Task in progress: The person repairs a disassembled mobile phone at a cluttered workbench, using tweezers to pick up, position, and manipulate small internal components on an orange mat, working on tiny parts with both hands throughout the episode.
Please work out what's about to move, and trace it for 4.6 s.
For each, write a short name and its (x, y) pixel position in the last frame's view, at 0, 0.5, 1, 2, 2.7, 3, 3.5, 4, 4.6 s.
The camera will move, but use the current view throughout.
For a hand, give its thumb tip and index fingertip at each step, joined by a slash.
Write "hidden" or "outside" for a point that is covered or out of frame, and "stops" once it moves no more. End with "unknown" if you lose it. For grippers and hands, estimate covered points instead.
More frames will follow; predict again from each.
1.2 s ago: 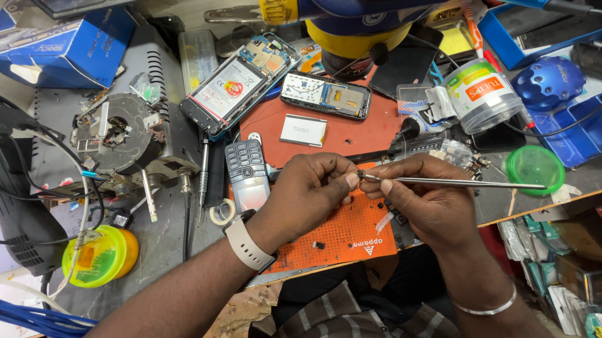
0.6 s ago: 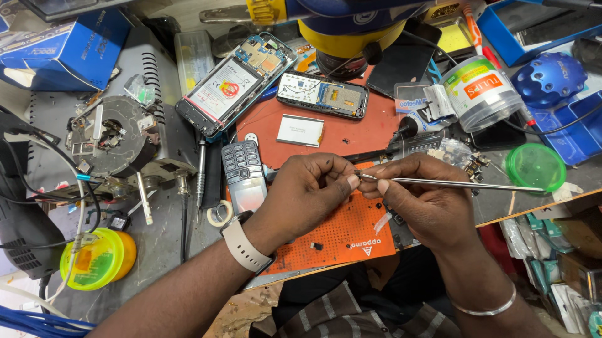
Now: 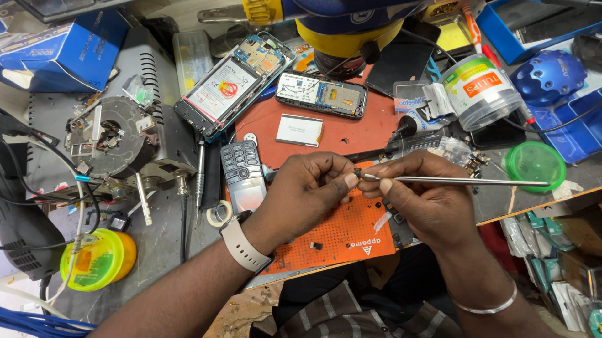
long metal tweezers: (455, 180) (452, 183) (452, 181) (455, 184) (452, 184) (452, 185) (454, 186) (453, 188) (440, 206)
right hand: (386, 181)/(383, 174) (385, 182)/(381, 175) (384, 184)/(379, 177) (387, 185)/(386, 175) (383, 184)/(382, 174) (382, 185)/(379, 178) (386, 182)/(386, 171) (385, 184)/(382, 172) (374, 185)/(377, 170)

